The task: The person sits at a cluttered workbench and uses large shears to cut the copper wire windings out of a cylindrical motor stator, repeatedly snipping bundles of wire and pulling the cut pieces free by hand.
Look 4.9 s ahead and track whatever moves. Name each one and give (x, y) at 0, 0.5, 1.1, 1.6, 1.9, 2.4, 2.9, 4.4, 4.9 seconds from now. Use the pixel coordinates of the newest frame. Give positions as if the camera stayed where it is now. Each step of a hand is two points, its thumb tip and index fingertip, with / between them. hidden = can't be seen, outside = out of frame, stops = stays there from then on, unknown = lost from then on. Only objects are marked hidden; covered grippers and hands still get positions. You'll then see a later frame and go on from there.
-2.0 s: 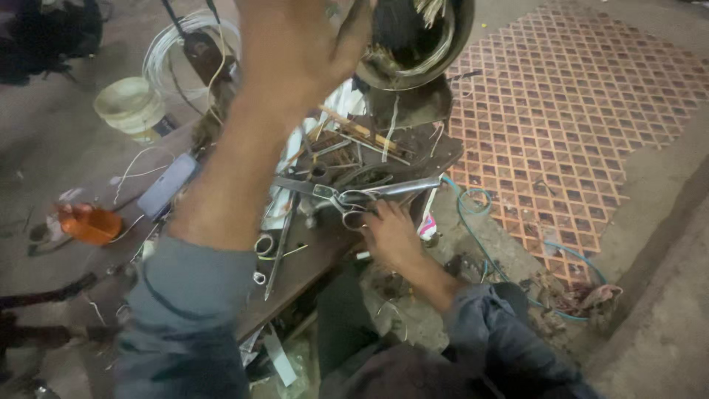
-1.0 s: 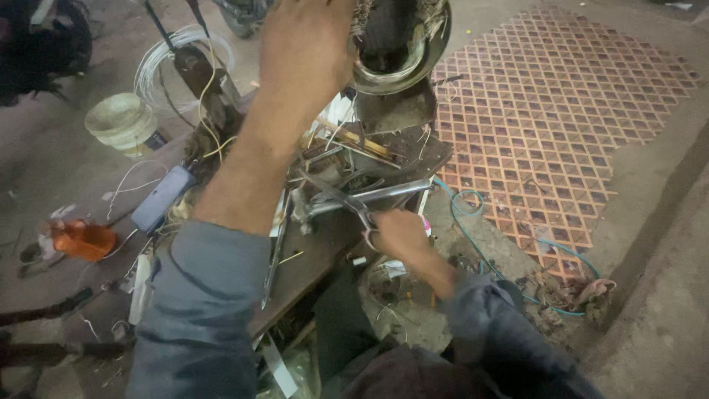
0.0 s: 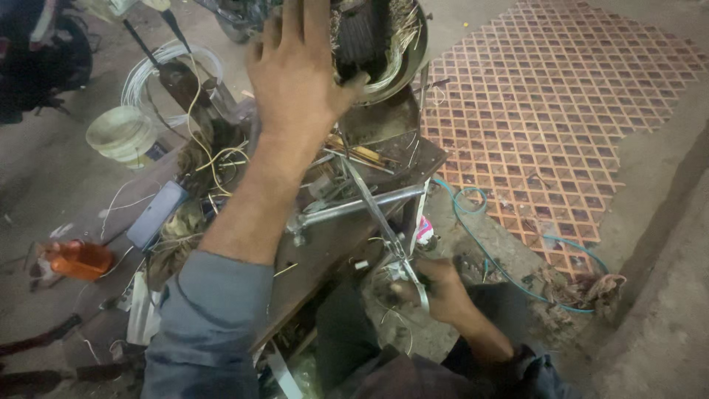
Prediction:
large metal shears: (393, 242) (433, 195) (452, 122) (458, 107) (457, 114) (457, 153) (413, 201) (384, 137) (386, 144)
left hand: (357, 79)/outside (335, 87)/(301, 0) (367, 91)/(308, 2) (369, 97)/(307, 2) (364, 99)/(304, 5) (358, 106)/(351, 73) (341, 104)/(352, 82) (350, 91)/(349, 74) (355, 90)/(357, 78)
right hand: (395, 287)/(399, 280) (449, 247)/(459, 234) (498, 176)/(489, 142) (508, 166)/(503, 127) (498, 164)/(488, 131) (469, 212)/(485, 197) (415, 257)/(414, 235) (365, 180)/(379, 170) (367, 186)/(382, 178)

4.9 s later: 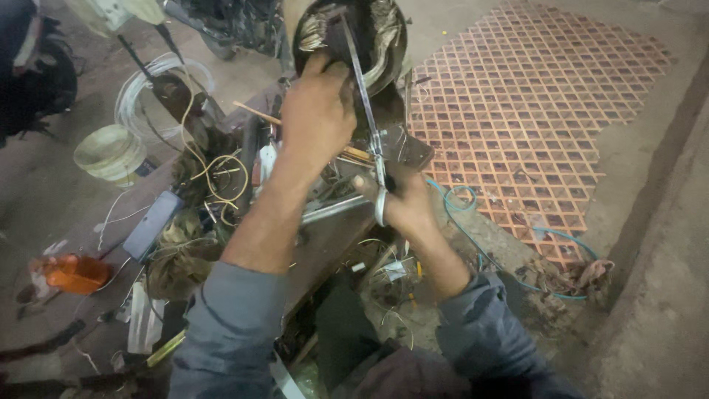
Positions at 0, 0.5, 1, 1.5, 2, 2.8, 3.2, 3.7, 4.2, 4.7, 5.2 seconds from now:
large metal shears: (376, 142) (374, 151) (370, 137) (378, 170) (432, 153) (382, 175) (372, 131) (374, 159) (370, 173) (405, 152) (398, 201)
left hand: (344, 91)/(345, 79) (338, 89)/(339, 75) (333, 89)/(339, 75) (343, 99)/(341, 67) (329, 107)/(315, 86) (336, 98)/(334, 76) (341, 96)/(335, 86) (336, 102)/(337, 88) (338, 107)/(340, 80) (330, 110)/(330, 75) (337, 107)/(350, 77)
right hand: (360, 183)/(374, 176) (357, 190)/(371, 184) (352, 177)/(371, 176) (359, 201)/(379, 198) (415, 192)/(433, 185) (378, 218)/(383, 201) (362, 177)/(377, 163) (359, 196)/(372, 194) (352, 206)/(365, 196) (380, 185)/(391, 179) (391, 242)/(393, 230)

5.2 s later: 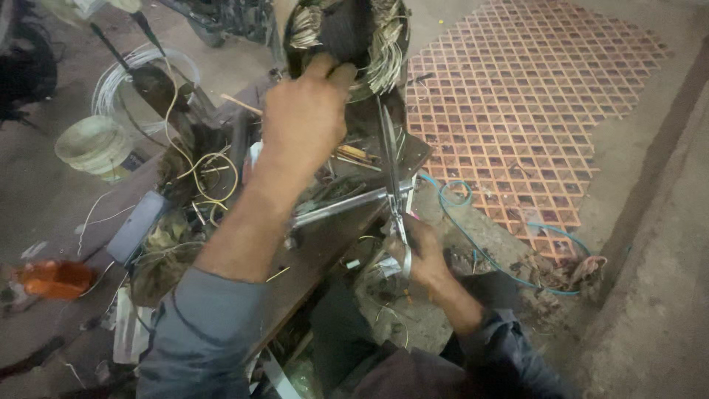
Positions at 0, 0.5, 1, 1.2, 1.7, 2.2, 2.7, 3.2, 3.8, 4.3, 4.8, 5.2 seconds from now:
large metal shears: (394, 202) (386, 200) (372, 165) (372, 144) (373, 128) (375, 155) (372, 167) (430, 153) (420, 201) (403, 202) (406, 202) (400, 207)
left hand: (332, 105)/(346, 72) (331, 97)/(349, 71) (325, 100)/(327, 70) (337, 96)/(333, 70) (348, 103)/(338, 86) (343, 103)/(340, 82) (345, 104)/(342, 71) (321, 123)/(325, 94) (322, 129)/(320, 93) (288, 117)/(286, 96) (322, 128)/(322, 93) (315, 106)/(321, 92)
right hand: (387, 244)/(389, 231) (385, 242)/(387, 238) (369, 205)/(371, 186) (365, 191)/(373, 181) (357, 171)/(372, 155) (361, 197)/(374, 185) (356, 205)/(369, 201) (416, 195)/(435, 190) (418, 252)/(427, 235) (401, 246)/(405, 233) (406, 245)/(407, 236) (401, 252)/(404, 236)

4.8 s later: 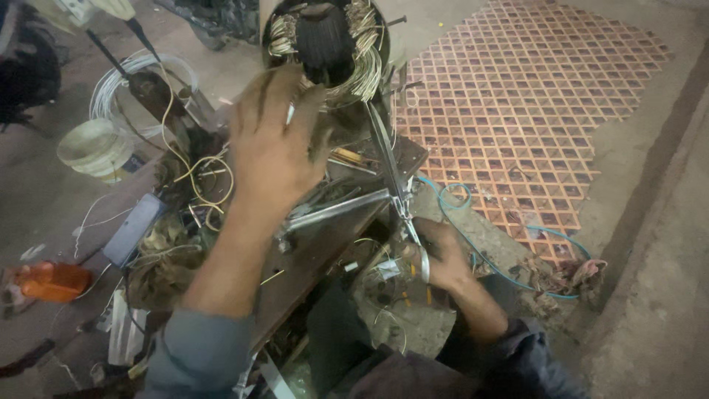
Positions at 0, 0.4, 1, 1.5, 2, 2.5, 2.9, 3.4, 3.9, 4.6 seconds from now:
large metal shears: (401, 205) (395, 210) (385, 206) (388, 206) (377, 185) (373, 155) (368, 131) (370, 140) (372, 162) (399, 206)
left hand: (315, 133)/(313, 98) (308, 111)/(314, 97) (314, 118)/(316, 99) (318, 104)/(331, 49) (328, 105)/(329, 51) (327, 99)/(331, 78) (330, 96)/(336, 77) (330, 100)/(335, 81) (336, 107)/(333, 88) (331, 107)/(345, 66)
right hand: (400, 249)/(402, 239) (396, 255)/(399, 240) (384, 248)/(387, 238) (391, 243)/(387, 243) (370, 221)/(373, 209) (364, 193)/(372, 183) (353, 172)/(361, 157) (360, 183)/(370, 173) (355, 200)/(374, 196) (403, 249)/(397, 238)

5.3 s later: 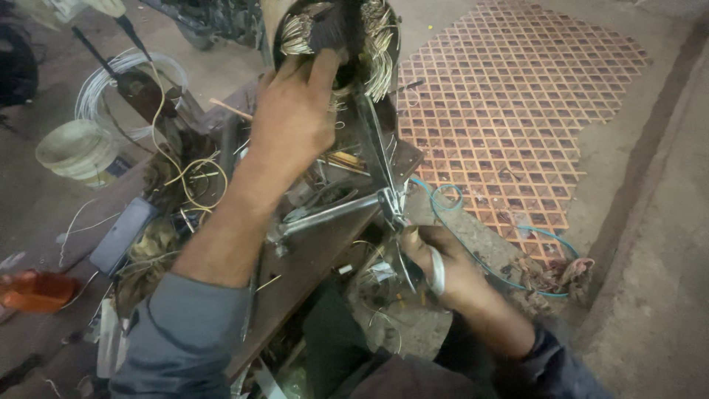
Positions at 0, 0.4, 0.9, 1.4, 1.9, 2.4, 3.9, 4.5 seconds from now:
large metal shears: (391, 206) (385, 187) (378, 175) (365, 139) (372, 169) (377, 183) (396, 210) (399, 206)
left hand: (326, 106)/(338, 57) (327, 107)/(336, 51) (329, 107)/(330, 19) (328, 103)/(328, 35) (332, 106)/(331, 61) (331, 111)/(337, 63) (320, 112)/(347, 47) (321, 120)/(340, 62)
right hand: (411, 238)/(407, 238) (384, 232)/(386, 235) (372, 212)/(376, 197) (354, 179)/(362, 167) (361, 210)/(370, 208) (362, 218)/(372, 212) (407, 248)/(404, 247) (424, 248)/(421, 250)

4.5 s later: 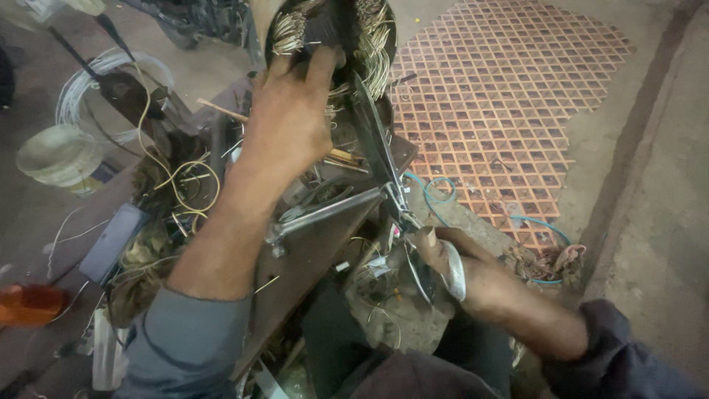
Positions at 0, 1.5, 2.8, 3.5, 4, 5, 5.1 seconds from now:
large metal shears: (395, 202) (375, 169) (386, 208) (427, 2) (396, 7) (415, 20) (417, 21)
left hand: (314, 117)/(332, 56) (328, 108)/(314, 53) (331, 105)/(335, 89) (347, 123)/(324, 70) (341, 116)/(335, 100) (369, 115)/(357, 87) (350, 125)/(329, 92)
right hand: (423, 243)/(419, 245) (363, 205)/(370, 188) (370, 245)/(381, 245) (389, 67)/(407, 77) outside unknown

